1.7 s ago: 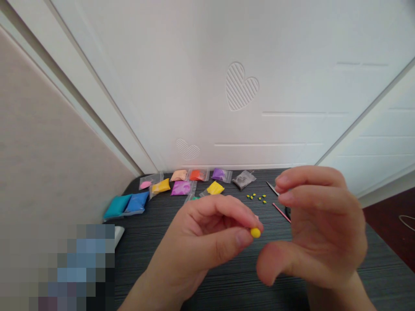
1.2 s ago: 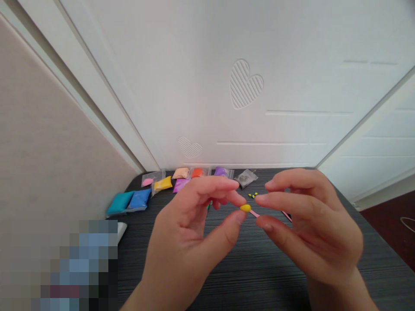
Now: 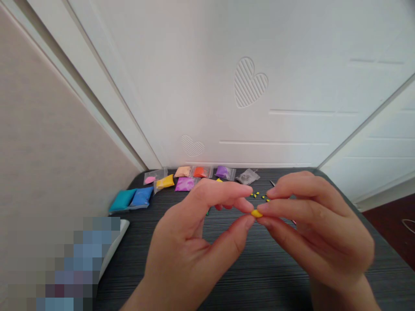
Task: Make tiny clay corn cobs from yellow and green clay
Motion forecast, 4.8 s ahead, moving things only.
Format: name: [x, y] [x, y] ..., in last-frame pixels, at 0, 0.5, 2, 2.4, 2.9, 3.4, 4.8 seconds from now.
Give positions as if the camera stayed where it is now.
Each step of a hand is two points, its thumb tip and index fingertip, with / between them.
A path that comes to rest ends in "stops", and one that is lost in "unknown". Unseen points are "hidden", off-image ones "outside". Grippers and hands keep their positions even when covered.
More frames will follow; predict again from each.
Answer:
small yellow clay piece: [257, 213] [257, 214] [259, 220] [261, 221] [260, 221] [260, 219] [262, 214]
left hand: [242, 226]/[253, 191] [242, 227]/[252, 190] [245, 225]/[256, 208] [244, 233]/[260, 213] [241, 229]/[257, 212] [242, 236]/[260, 207] [255, 211]/[252, 188]
right hand: [266, 222]/[263, 212] [268, 220]/[264, 213] [266, 227]/[261, 212] [265, 231]/[261, 216] [268, 227]/[264, 216] [271, 226]/[266, 215] [264, 222]/[263, 209]

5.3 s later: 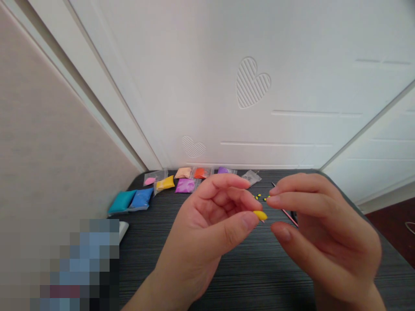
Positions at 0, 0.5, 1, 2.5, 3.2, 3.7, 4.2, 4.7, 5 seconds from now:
small yellow clay piece: [260, 215] [259, 215] [262, 216] [250, 213] [248, 208] [245, 208] [242, 195] stops
left hand: [257, 219]/[250, 187] [256, 218]/[249, 182] [258, 223]/[255, 188] [255, 217]/[244, 192] [256, 219]/[246, 173] [252, 211]/[244, 187] [239, 196]/[238, 170] [237, 193]/[231, 160] [238, 196]/[232, 169]
right hand: [277, 228]/[273, 205] [274, 228]/[270, 206] [270, 227]/[267, 206] [272, 228]/[274, 212] [277, 225]/[278, 209] [277, 225]/[279, 209] [279, 221]/[281, 204] stops

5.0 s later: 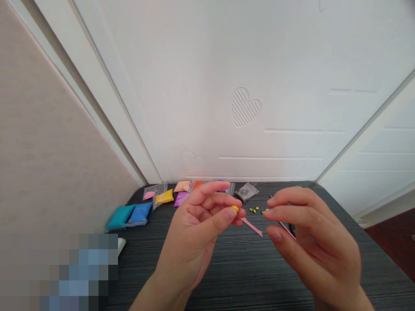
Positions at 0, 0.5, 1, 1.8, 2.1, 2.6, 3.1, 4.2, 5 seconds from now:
small yellow clay piece: [235, 208] [229, 202] [224, 203] [204, 208] hidden hidden hidden [224, 218] [224, 220]
left hand: [233, 211]/[228, 186] [226, 200]/[228, 187] [220, 198]/[224, 185] [200, 184]/[209, 219] [233, 197]/[232, 195] [234, 227]/[233, 227] [223, 220]/[221, 225] [224, 221]/[224, 217] [226, 223]/[224, 222]
right hand: [270, 232]/[267, 219] [270, 231]/[265, 218] [272, 232]/[268, 218] [281, 226]/[276, 217] [281, 215]/[277, 206] [266, 195]/[260, 190] [223, 212]/[224, 204] [234, 233]/[232, 232] [235, 233]/[232, 232]

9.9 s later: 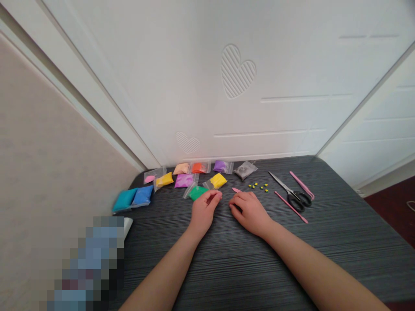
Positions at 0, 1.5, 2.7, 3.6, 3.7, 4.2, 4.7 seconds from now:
left hand: [221, 194]/[221, 193] [221, 194]/[218, 198] [220, 194]/[220, 195] [218, 194]/[219, 200] [218, 194]/[219, 199] [219, 193]/[220, 191] [210, 189]/[214, 187]

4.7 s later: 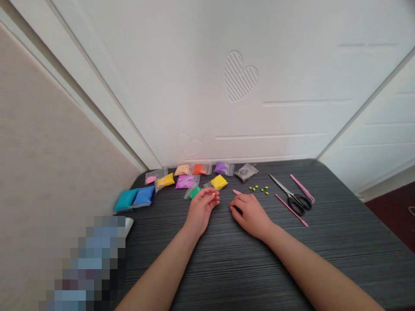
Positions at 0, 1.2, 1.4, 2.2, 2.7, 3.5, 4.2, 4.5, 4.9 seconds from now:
small yellow clay piece: [214, 194] [208, 170] [212, 171] [217, 184] [217, 177] [214, 192] [222, 200] [230, 197] [233, 198]
left hand: [211, 191]/[215, 188] [210, 155]/[207, 144] [204, 151]/[212, 142] [186, 158]/[206, 128] [185, 159]/[211, 127] [172, 164]/[230, 127] [186, 158]/[250, 125] [200, 159]/[256, 127] [207, 159]/[260, 130]
right hand: [234, 209]/[231, 209] [235, 195]/[232, 190] [249, 167]/[244, 155] [290, 143]/[261, 113] [333, 116]/[285, 68] unknown

